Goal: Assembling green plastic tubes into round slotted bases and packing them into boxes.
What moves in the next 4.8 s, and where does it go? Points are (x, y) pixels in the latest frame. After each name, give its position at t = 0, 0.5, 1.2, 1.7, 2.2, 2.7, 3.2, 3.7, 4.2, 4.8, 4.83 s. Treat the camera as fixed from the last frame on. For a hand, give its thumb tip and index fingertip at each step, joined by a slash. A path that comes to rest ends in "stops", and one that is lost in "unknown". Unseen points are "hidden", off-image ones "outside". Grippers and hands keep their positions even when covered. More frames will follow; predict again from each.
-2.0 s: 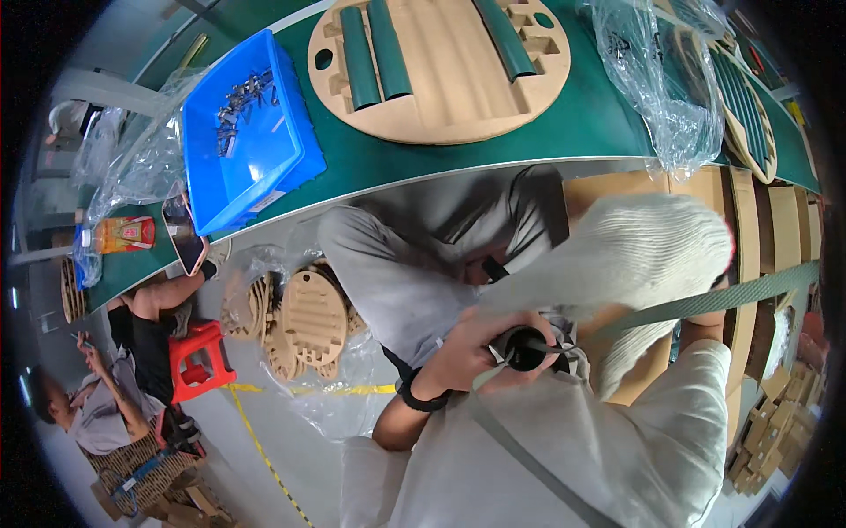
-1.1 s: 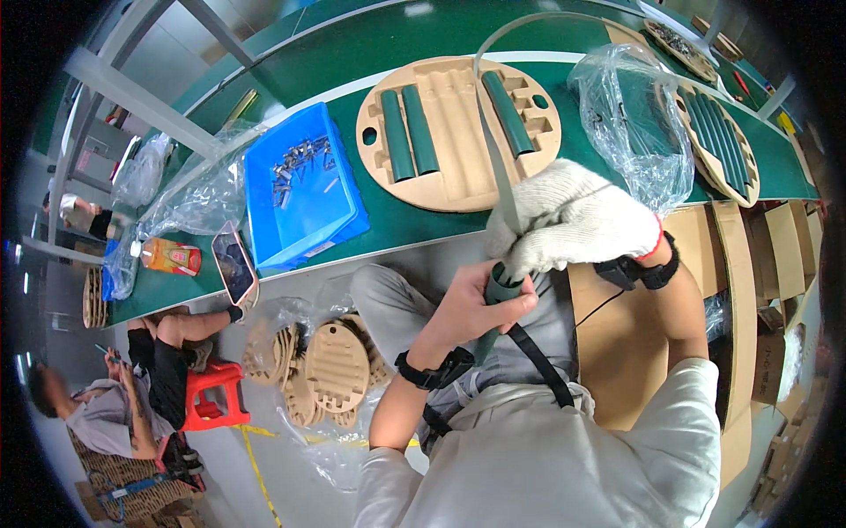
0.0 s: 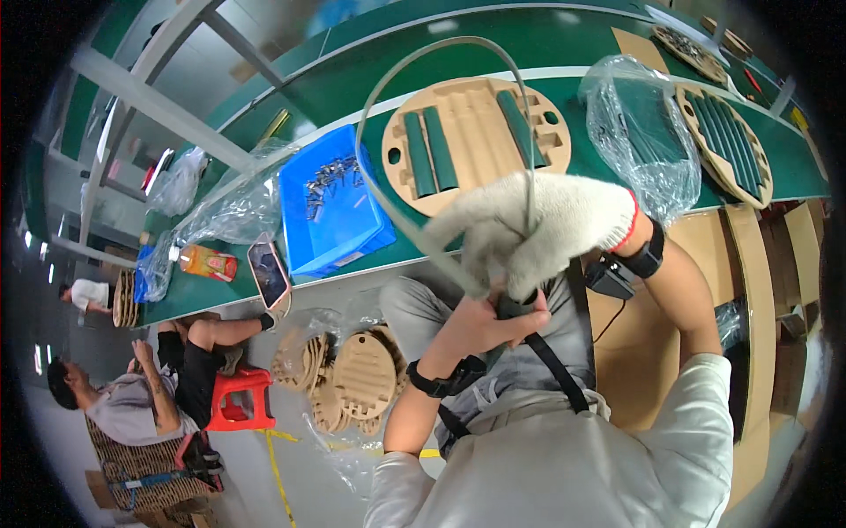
long green tube: (506, 323) (505, 336) (515, 332) (515, 359) (527, 376) (526, 369) (523, 372) (521, 375) (521, 370) (518, 362) (518, 361)
pale green packing strap: (443, 42) (653, 142) (611, 83) (681, 166) (786, 327) (740, 382) (748, 271) (726, 407) (758, 378) (692, 366) (695, 354)
left hand: (546, 320)/(541, 313) (548, 329)/(542, 324) (553, 340)/(544, 329) (547, 376)/(554, 348) (547, 393)/(550, 365) (558, 387)/(562, 355) (556, 378)/(555, 356) (535, 393)/(540, 363) (537, 394)/(543, 354) (545, 382)/(552, 355) (543, 382)/(551, 355)
right hand: (518, 296)/(433, 237) (522, 298)/(514, 281) (599, 321)/(493, 242) (597, 305)/(542, 268) (582, 363)/(553, 359) (580, 361)/(549, 361) (591, 362)/(550, 358) (593, 374)/(556, 358) (596, 371)/(558, 365) (593, 360)/(534, 347) (591, 364)/(530, 353)

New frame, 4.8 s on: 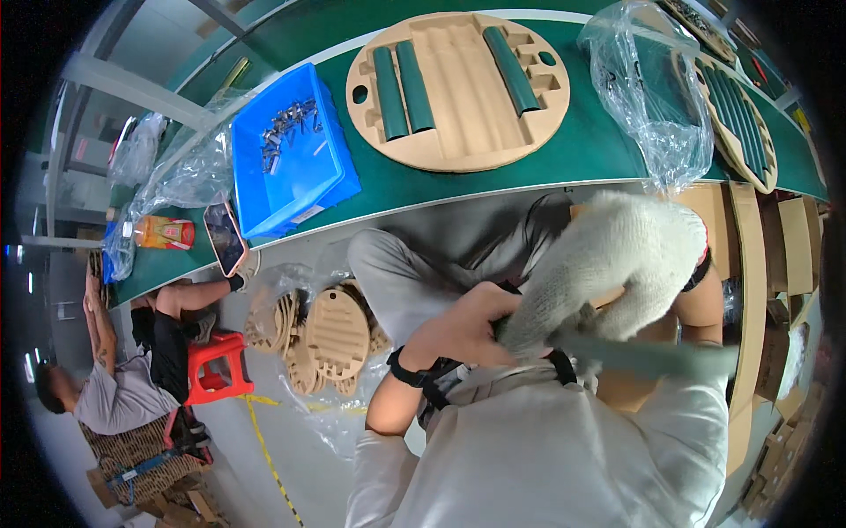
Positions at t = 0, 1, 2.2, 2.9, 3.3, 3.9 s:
long green tube: (502, 330) (383, 293) (280, 226) (336, 269) (344, 271) (373, 149)
pale green packing strap: (720, 362) hidden (518, 116) (515, 321) hidden hidden
left hand: (531, 355)/(540, 325) (358, 281)/(351, 283) (152, 268)/(173, 281) (202, 283)/(226, 232) (204, 266)/(232, 228) (235, 82)/(270, 82)
right hand: (597, 352)/(525, 337) (435, 268)/(396, 180) (635, 83)/(637, 123) (495, 301)/(481, 267) (496, 293)/(510, 321) (491, 230)/(505, 274)

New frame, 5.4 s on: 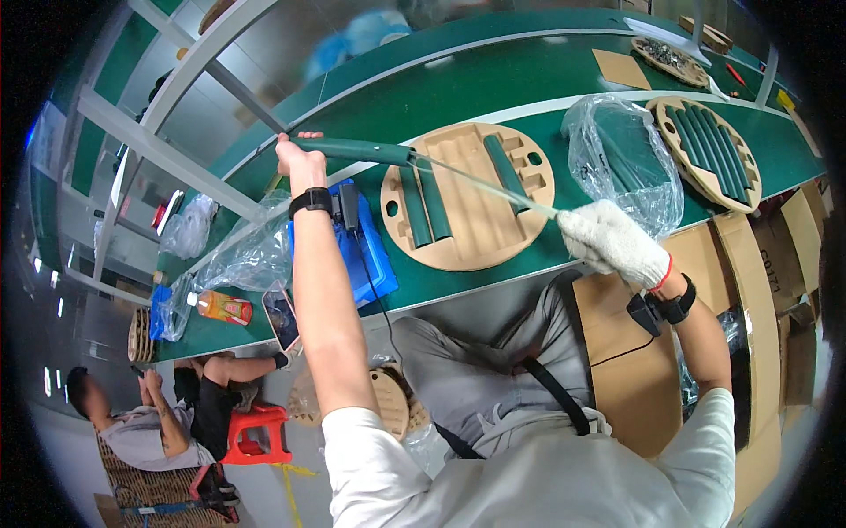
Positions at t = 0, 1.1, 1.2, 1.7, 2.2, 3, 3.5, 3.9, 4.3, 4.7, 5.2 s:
long green tube: (352, 149) (378, 265) (393, 297) (499, 386) (529, 416) (520, 465) (441, 373) (451, 327) (465, 333) (443, 332) (437, 351)
pale green packing strap: (516, 198) (643, 224) (628, 235) (632, 295) (641, 301) (638, 291) (646, 273) (653, 256) (664, 228) (664, 246) outside
metal spring clip: hidden hidden hidden hidden hidden (555, 440) (496, 211) (454, 232) (471, 277) hidden hidden
left hand: (280, 135)/(290, 139) (210, 240)/(246, 230) (226, 293)/(263, 265) (506, 417)/(496, 370) (541, 431)/(542, 401) (530, 475)/(530, 463) (457, 345)/(458, 353) (442, 266)/(464, 274) (456, 276)/(471, 287) (420, 281)/(437, 288) (400, 303)/(413, 311)
right hand: (561, 216)/(589, 255) (499, 315)/(500, 287) (505, 334)/(521, 320) (527, 400)/(538, 376) (562, 422)/(571, 399) (576, 430)/(576, 425) (507, 206)/(506, 210) (472, 223)/(463, 219) (484, 282)/(456, 258) (486, 344)/(433, 309) outside

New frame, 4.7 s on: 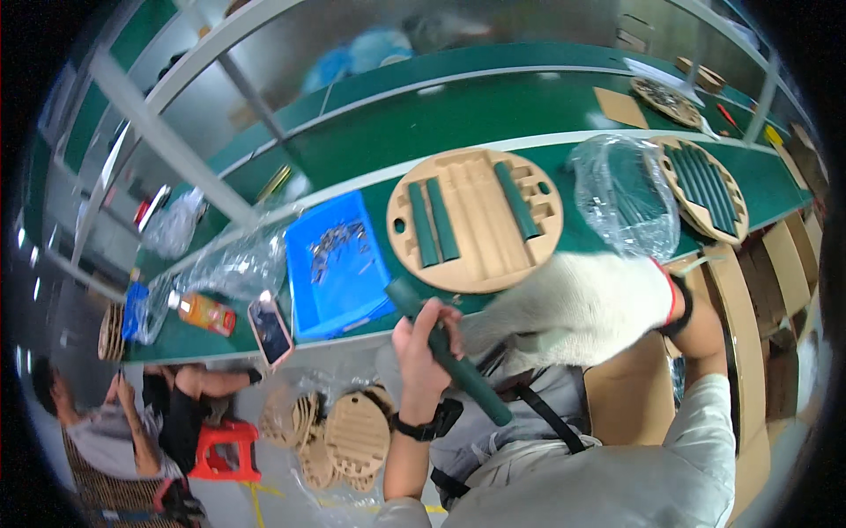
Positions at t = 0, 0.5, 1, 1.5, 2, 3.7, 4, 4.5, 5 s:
long green tube: (449, 354) (439, 369) (451, 383) (498, 392) (517, 413) (523, 425) (530, 429) (482, 393) (462, 379)
pale green packing strap: (701, 261) (495, 32) (515, 111) (542, 110) stops
metal spring clip: hidden hidden hidden (520, 353) (541, 377) hidden hidden hidden hidden
left hand: (429, 299)/(444, 308) (404, 322)/(416, 331) (429, 342)/(442, 349) (511, 368)/(509, 357) (542, 407)/(526, 390) (544, 429)/(528, 419) (549, 431)/(537, 420) (496, 377)/(501, 372) (396, 342)/(438, 332)
right hand: (522, 361)/(468, 324) outside (527, 108)/(528, 93) (537, 354)/(532, 345) (583, 386)/(557, 375) (572, 418)/(542, 373) (573, 443)/(528, 394) (539, 440)/(517, 399) (515, 450)/(505, 445)

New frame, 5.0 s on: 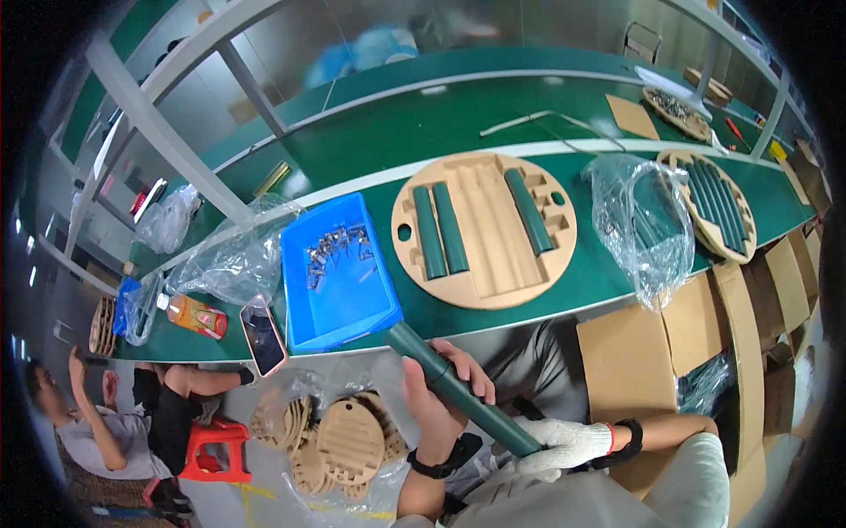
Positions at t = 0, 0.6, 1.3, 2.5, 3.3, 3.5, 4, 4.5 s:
long green tube: (465, 396) (511, 206) (485, 218) (500, 219) stops
clear plastic bag: (641, 222) (641, 222) (641, 222) (632, 231) (615, 238) (613, 240) (617, 242) (635, 246)
long green tube: hidden hidden hidden hidden (617, 236) (622, 234) (622, 230) (643, 205)
left hand: (399, 357)/(445, 347) (491, 373)/(496, 352) (535, 408)/(537, 385) (547, 419)/(553, 415) (541, 422)/(545, 422) (541, 423)/(545, 424) (540, 425)/(544, 424) (532, 425)/(536, 424)
right hand: (519, 470)/(508, 464) (545, 260)/(555, 252) (509, 263)/(531, 261) (637, 263)/(647, 229) (633, 299)/(617, 272) (636, 300)/(627, 272) (642, 283)/(635, 260) (675, 229)/(660, 216)

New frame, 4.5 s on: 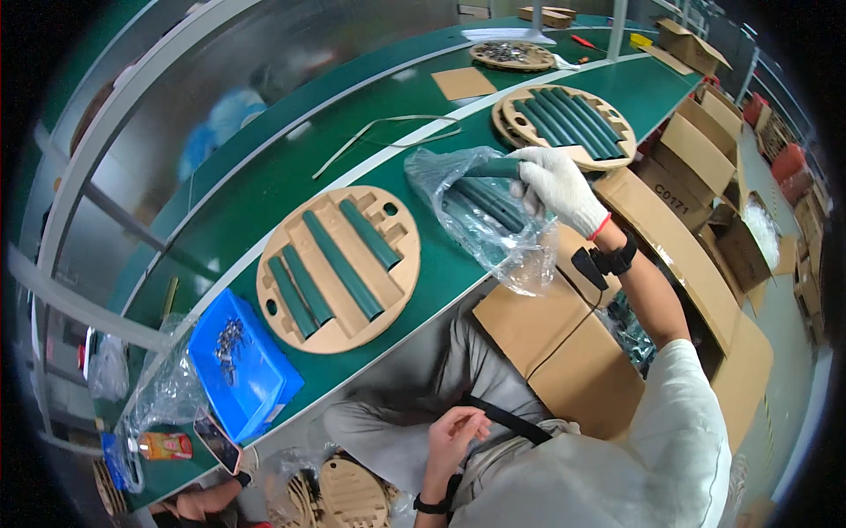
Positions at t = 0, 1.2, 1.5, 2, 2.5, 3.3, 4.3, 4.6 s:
clear plastic bag: (482, 215) (465, 208) stops
long green tube: (482, 168) (397, 478) (378, 493) (389, 482) (395, 475) (433, 458) (433, 438) (436, 432)
metal spring clip: hidden hidden hidden hidden (226, 350) hidden (389, 431) (405, 418)
left hand: (477, 418)/(482, 415) (366, 475)/(388, 455) (344, 491)/(366, 472) (357, 475)/(377, 458) (359, 464)/(381, 449) (439, 448)/(445, 430) (453, 425)/(424, 415) (456, 421)/(426, 412)
right hand: (526, 174)/(507, 169) (267, 351)/(252, 343) (248, 328)/(248, 326) (250, 336)/(251, 331) (246, 350)/(241, 348) (412, 433)/(401, 437) (423, 435)/(385, 408) (431, 432)/(404, 401)

